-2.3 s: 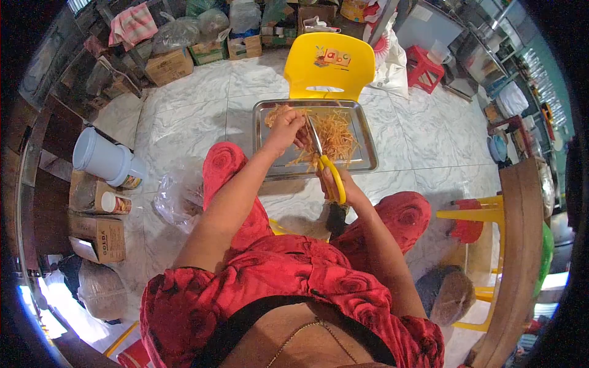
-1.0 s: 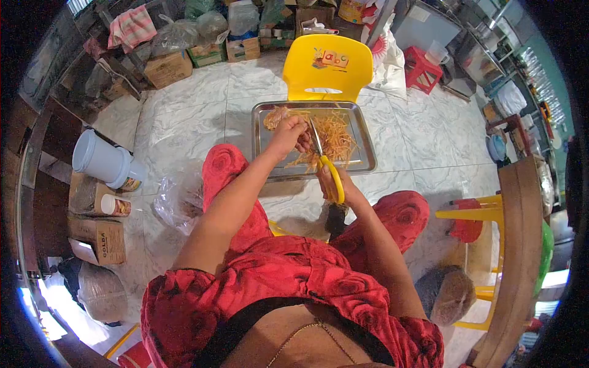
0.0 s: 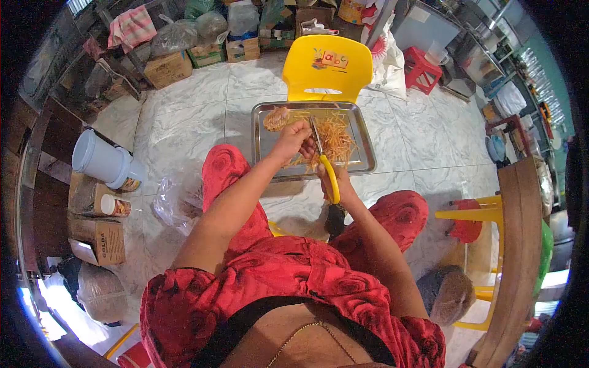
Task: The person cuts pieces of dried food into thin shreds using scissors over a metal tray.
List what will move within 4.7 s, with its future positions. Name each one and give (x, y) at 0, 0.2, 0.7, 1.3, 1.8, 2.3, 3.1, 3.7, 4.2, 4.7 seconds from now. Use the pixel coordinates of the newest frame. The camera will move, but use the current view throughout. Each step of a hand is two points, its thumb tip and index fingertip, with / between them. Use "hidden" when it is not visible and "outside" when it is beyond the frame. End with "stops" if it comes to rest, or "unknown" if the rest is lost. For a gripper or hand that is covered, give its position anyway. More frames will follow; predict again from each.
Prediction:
yellow-handled scissors: (324, 160) (325, 159) (319, 162) (319, 161) (320, 160) (320, 160) (349, 149) (268, 151) (271, 153) (273, 154)
small reddish-brown dried food piece: (309, 143) (310, 143) (295, 128) (302, 135) (303, 137) (303, 138) hidden hidden hidden hidden
left hand: (310, 130)/(311, 134) (311, 129)/(312, 133) (293, 113)/(296, 117) (303, 120)/(304, 124) (304, 123)/(307, 128) (304, 121)/(305, 128) (305, 125)/(302, 128) (273, 113)/(285, 116) (259, 114)/(270, 119) (258, 139)/(270, 141)
right hand: (318, 166)/(317, 169) (318, 166)/(319, 167) (317, 174)/(316, 173) (318, 171)/(316, 174) (319, 167)/(315, 173) (316, 168)/(318, 173) (346, 149)/(336, 161) (298, 183)/(305, 172) (278, 201)/(284, 189) (172, 318)/(170, 305)

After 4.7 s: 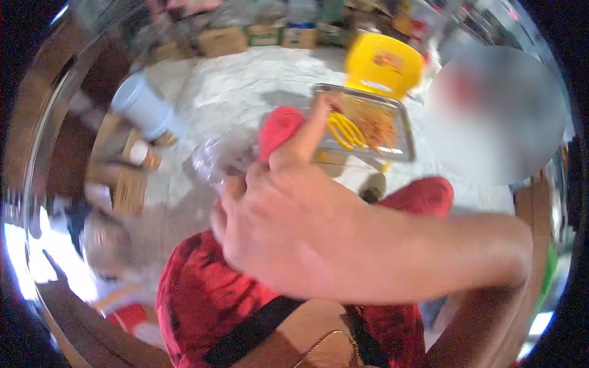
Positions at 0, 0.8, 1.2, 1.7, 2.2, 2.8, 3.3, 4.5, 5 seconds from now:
yellow-handled scissors: (339, 124) (376, 51) (369, 74) (360, 103) (365, 111) (360, 107) (369, 117) (401, 107) (402, 104)
left hand: (330, 107)/(337, 113) (376, 49)/(373, 53) (398, 56)/(391, 51) (369, 72)/(364, 78) (378, 76)/(368, 78) (361, 72)/(356, 77) (377, 82)/(369, 88) (285, 122)/(283, 129) (282, 128)/(280, 134)
right hand: (261, 224)/(264, 206) (407, 114)/(397, 96) (401, 110)/(394, 108) (373, 124)/(369, 117) (373, 128)/(370, 114) (370, 118)/(367, 112) (366, 128)/(366, 115) (400, 113)/(390, 114) (399, 111)/(393, 112)

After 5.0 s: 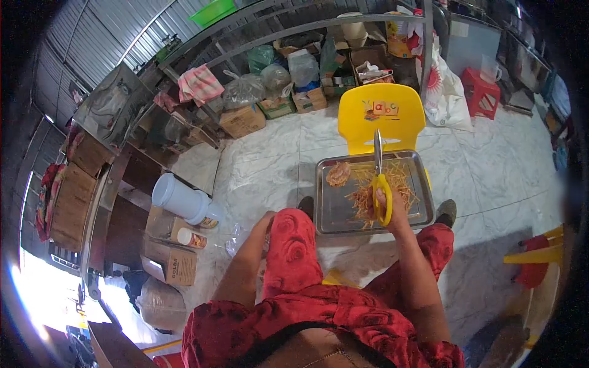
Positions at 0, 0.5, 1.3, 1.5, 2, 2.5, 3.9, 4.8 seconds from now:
yellow-handled scissors: (379, 178) (379, 177) (390, 174) (389, 174) (388, 175) (394, 174) (440, 176) (425, 174)
left hand: (286, 217)/(287, 222) (289, 214)/(290, 218) (282, 208)/(286, 216) (285, 210)/(285, 220) (273, 209)/(283, 219) (273, 209)/(283, 217) (346, 176)/(343, 163) (345, 169)/(341, 164)
right hand: (376, 191)/(372, 192) (377, 188)/(372, 192) (398, 179)/(381, 185) (392, 181)/(378, 187) (394, 181)/(377, 187) (400, 180)/(382, 187) (457, 178)/(432, 176) (437, 172)/(415, 174)

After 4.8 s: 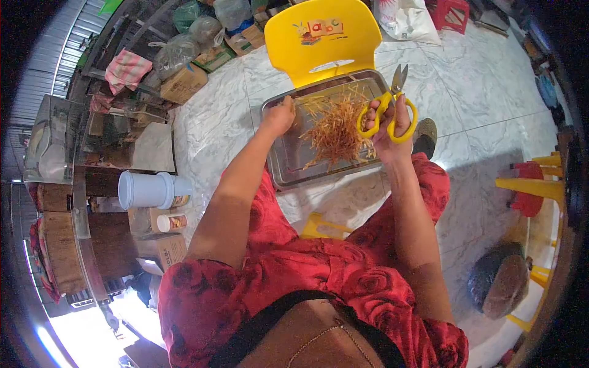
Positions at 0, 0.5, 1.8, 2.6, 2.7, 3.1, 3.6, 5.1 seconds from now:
yellow-handled scissors: (391, 101) (365, 103) (303, 139) (321, 149) (324, 147) (327, 155) (324, 156) (331, 151)
round ridged dried food piece: (289, 112) (288, 113) (229, 102) (253, 157) (242, 153) (236, 147) (252, 138) (274, 142)
left hand: (291, 108)/(286, 103) (293, 115)/(291, 107) (238, 100)/(241, 97) (274, 130)/(276, 120) (267, 126)/(268, 116) (266, 119)/(264, 108) (282, 119)/(277, 105) (302, 129)/(299, 110)
right hand: (407, 98)/(377, 103) (382, 101)/(355, 114) (308, 133)/(302, 157) (318, 164)/(319, 163) (318, 166)/(321, 160) (323, 178)/(325, 164) (324, 173)/(322, 164) (325, 163)/(328, 163)

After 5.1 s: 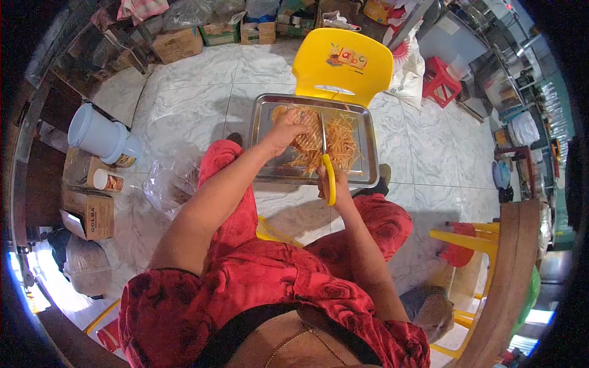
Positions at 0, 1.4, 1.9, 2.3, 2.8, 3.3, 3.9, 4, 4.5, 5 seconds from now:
round ridged dried food piece: (306, 129) (295, 115) (299, 122) (305, 131) (308, 135) (293, 115) (293, 116) (294, 116) (298, 122) (302, 129)
left hand: (310, 130)/(310, 114) (300, 113)/(298, 101) (303, 119)/(301, 105) (308, 129)/(309, 113) (311, 135)/(312, 119) (295, 110)/(294, 98) (296, 113)/(295, 101) (297, 114)/(295, 102) (302, 120)/(300, 107) (306, 127)/(305, 110)

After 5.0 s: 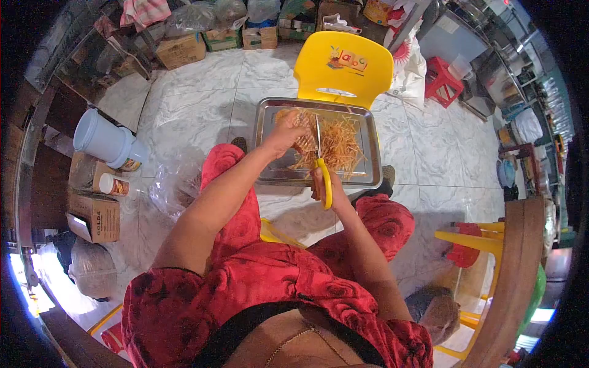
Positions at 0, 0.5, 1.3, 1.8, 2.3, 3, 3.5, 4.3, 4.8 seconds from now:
round ridged dried food piece: (304, 132) (308, 136) (290, 115) (292, 118) (297, 125) (302, 131) (304, 135) (292, 118) (292, 120)
left hand: (308, 129)/(306, 112) (311, 135)/(311, 118) (294, 111)/(293, 101) (295, 114)/(293, 101) (301, 122)/(301, 110) (307, 129)/(308, 115) (308, 126)/(310, 122) (292, 109)/(296, 103) (293, 112)/(296, 109)

